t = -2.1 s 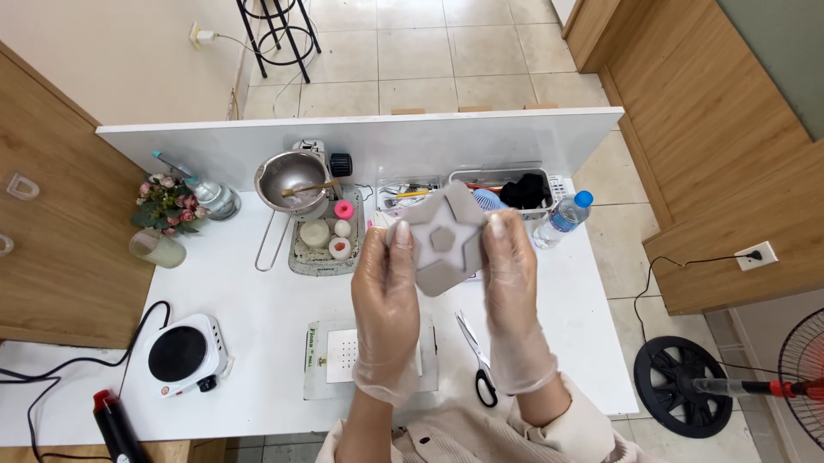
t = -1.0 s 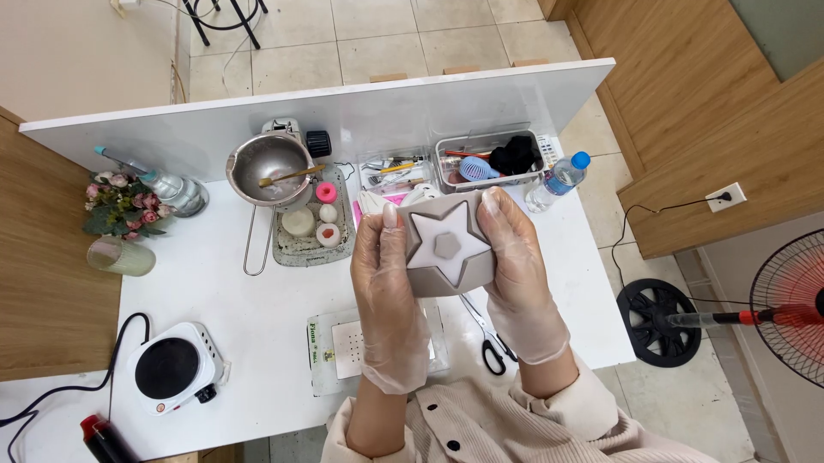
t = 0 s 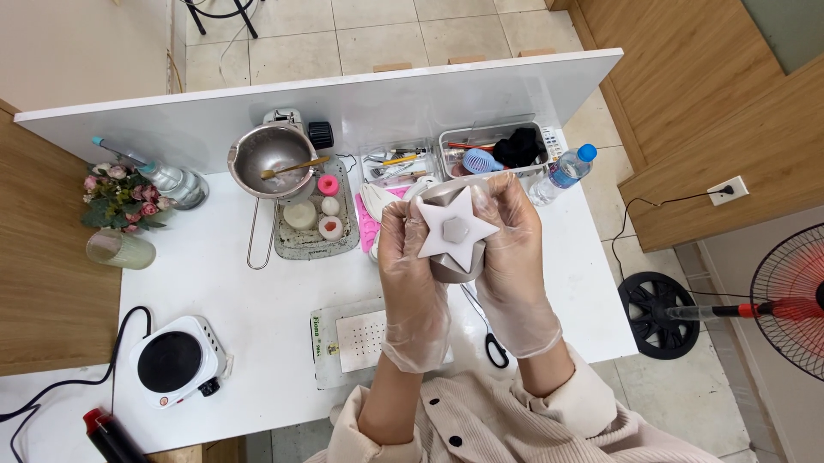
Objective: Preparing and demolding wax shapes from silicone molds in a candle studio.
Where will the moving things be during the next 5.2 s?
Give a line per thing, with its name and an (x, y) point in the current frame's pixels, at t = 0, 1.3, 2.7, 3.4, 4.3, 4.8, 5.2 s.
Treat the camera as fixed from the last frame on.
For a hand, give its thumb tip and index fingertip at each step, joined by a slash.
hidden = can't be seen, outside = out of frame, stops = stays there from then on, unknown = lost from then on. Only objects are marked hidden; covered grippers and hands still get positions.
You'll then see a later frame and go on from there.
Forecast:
gray silicone star mold: (453, 235) (450, 219) (450, 215) (446, 216) (429, 218) (426, 233) (420, 235)
white wax star: (455, 230) (452, 209) (456, 203) (453, 203) (437, 212) (414, 229) (384, 237)
left hand: (410, 211)/(424, 204) (422, 196)/(414, 175) (428, 197)/(414, 175) (428, 198)/(408, 176) (416, 209)/(395, 189) (399, 223)/(381, 194) (370, 227)/(383, 194)
right hand: (478, 193)/(478, 197) (464, 187)/(460, 157) (463, 185)/(459, 152) (467, 177)/(457, 155) (443, 202)/(443, 168) (436, 208)/(437, 187) (427, 212)/(430, 192)

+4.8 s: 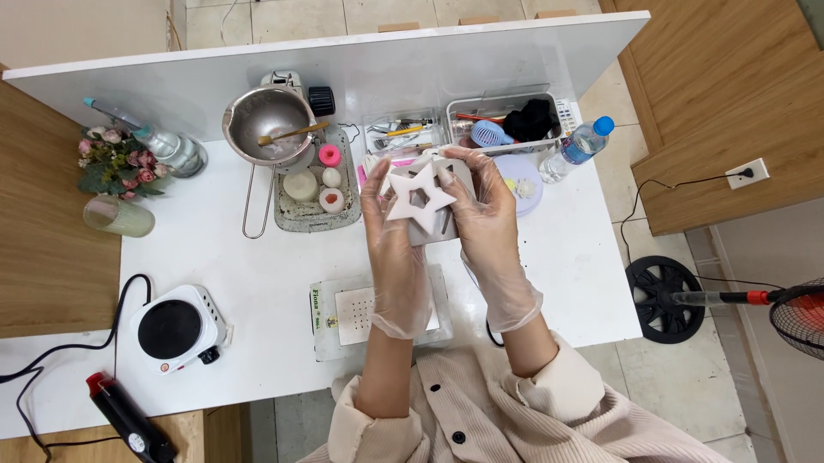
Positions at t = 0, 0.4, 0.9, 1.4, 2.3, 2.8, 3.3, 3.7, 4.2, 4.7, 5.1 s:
gray silicone star mold: (431, 203) (425, 205) (382, 181) (273, 119) (274, 117) (405, 85) (492, 261) (492, 257) (492, 253) stops
white wax star: (418, 198) (388, 207) (347, 185) (235, 161) (261, 147) (289, 167) (381, 278) (396, 278) (436, 266) (455, 265) (458, 264)
left hand: (403, 192)/(384, 161) (373, 195)/(387, 162) (317, 176)/(332, 146) (198, 156)/(214, 127) (231, 136)/(246, 115) (251, 152)/(280, 127) (354, 268)/(384, 253) (363, 272)/(390, 249) (404, 253)/(432, 233) (428, 243)/(461, 232) (430, 246)/(456, 247)
right hand: (442, 176)/(444, 155) (433, 181)/(437, 160) (384, 152)/(389, 134) (258, 97)/(243, 87) (263, 121)/(258, 104) (404, 60)/(418, 74) (510, 250)/(508, 261) (509, 248)/(505, 257) (483, 251)/(477, 232) (471, 252)/(465, 250) (479, 261)/(473, 256)

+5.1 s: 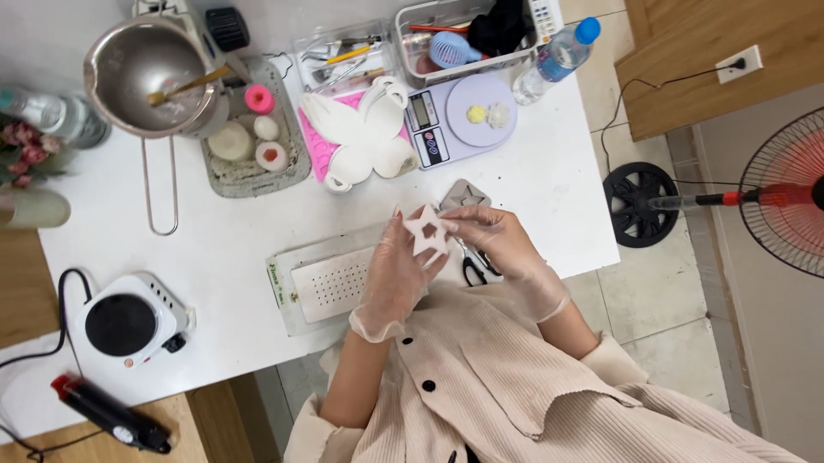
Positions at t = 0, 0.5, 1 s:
white wax star: (429, 231) (480, 146) (468, 141)
left hand: (394, 216)/(427, 210) (363, 234)/(390, 225) (364, 231)/(388, 223)
right hand: (452, 227)/(447, 220) (493, 153)/(491, 153) (493, 157)/(485, 151)

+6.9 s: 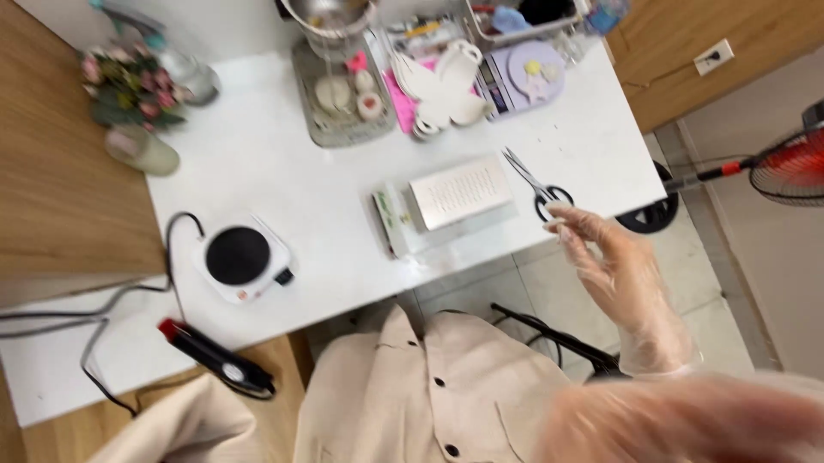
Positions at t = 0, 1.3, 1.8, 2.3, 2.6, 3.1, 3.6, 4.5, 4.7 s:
small white egg-shaped silicone mold: (364, 81) hidden outside (444, 55) (476, 75) (530, 111) (537, 105) (525, 114) (525, 110)
left hand: outside/(807, 300) (363, 245)/(382, 236) (412, 155)/(414, 146) (437, 190)/(469, 185) (442, 182)/(473, 181) (463, 173)/(473, 180) (495, 192)/(468, 168) (498, 199)/(475, 192) (497, 199)/(476, 191)
right hand: (562, 234)/(553, 208) (373, 111)/(364, 102) (442, 159)/(433, 118) (446, 211)/(458, 158) (468, 210)/(475, 158) (508, 190)/(489, 166) (500, 183)/(496, 164) (498, 204)/(494, 188) (495, 200)/(492, 182)

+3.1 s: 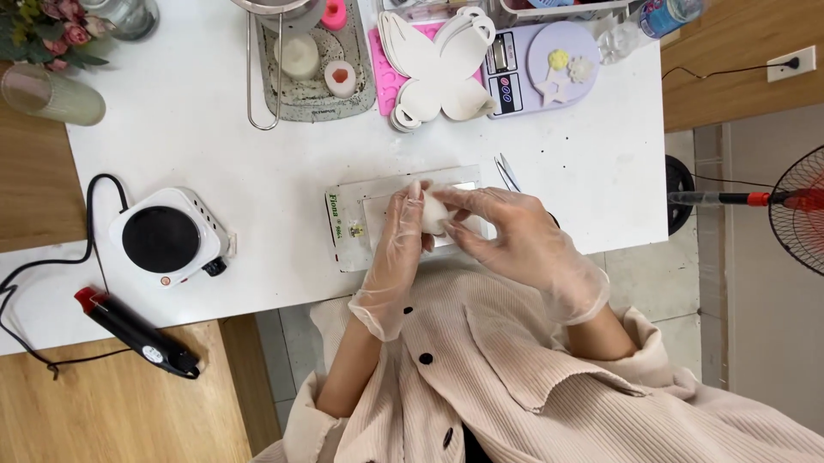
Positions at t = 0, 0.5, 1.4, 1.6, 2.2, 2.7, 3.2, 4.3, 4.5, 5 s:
small white egg-shaped silicone mold: (433, 213) (470, 179) (451, 186) (449, 183) (440, 182) stops
small white wax rosebud: hidden hidden hidden hidden hidden (438, 220) (434, 216) (434, 207) stops
left hand: (409, 188)/(432, 188) (448, 216)/(425, 175) (452, 223)/(431, 203) (450, 222)/(432, 202) (427, 218)/(424, 197) (423, 214)/(426, 198) (427, 210)/(428, 200) (418, 198)/(425, 193) stops
right hand: (452, 231)/(436, 194) (456, 208)/(460, 178) (451, 228)/(455, 203) (447, 225)/(452, 197) (448, 216)/(445, 199) (450, 217)/(445, 200) (449, 215)/(441, 196) (448, 216)/(445, 191) (445, 206)/(448, 191) (454, 202)/(453, 199)

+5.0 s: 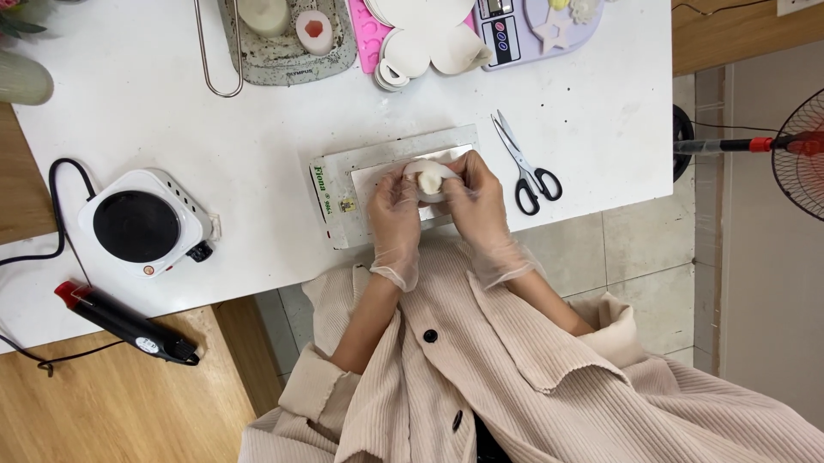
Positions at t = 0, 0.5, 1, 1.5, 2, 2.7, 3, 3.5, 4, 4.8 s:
small white egg-shaped silicone mold: (430, 179) (435, 177) (437, 178) (435, 179) (427, 177) (416, 190) (416, 187) (416, 184) (397, 177) (399, 187)
small white wax rosebud: (429, 183) (433, 178) (436, 177) (436, 177) (429, 182) (430, 198) (432, 197) (449, 189) (470, 179) (515, 147)
left hand: (410, 175)/(411, 165) (414, 172)/(417, 164) (415, 173)/(422, 169) (413, 176)/(420, 170) (409, 174)/(412, 168) (402, 188)/(402, 177) (409, 181)/(406, 176) (405, 184)/(402, 176) (387, 179)/(387, 154) (378, 182)/(407, 178)
right hand: (449, 180)/(447, 176) (461, 175)/(453, 174) (464, 169)/(455, 165) (459, 169)/(452, 167) (439, 190)/(437, 158) (438, 213)/(423, 188) (437, 213)/(424, 187) (435, 204)/(448, 174) (466, 182)/(458, 165) (501, 165)/(519, 131)

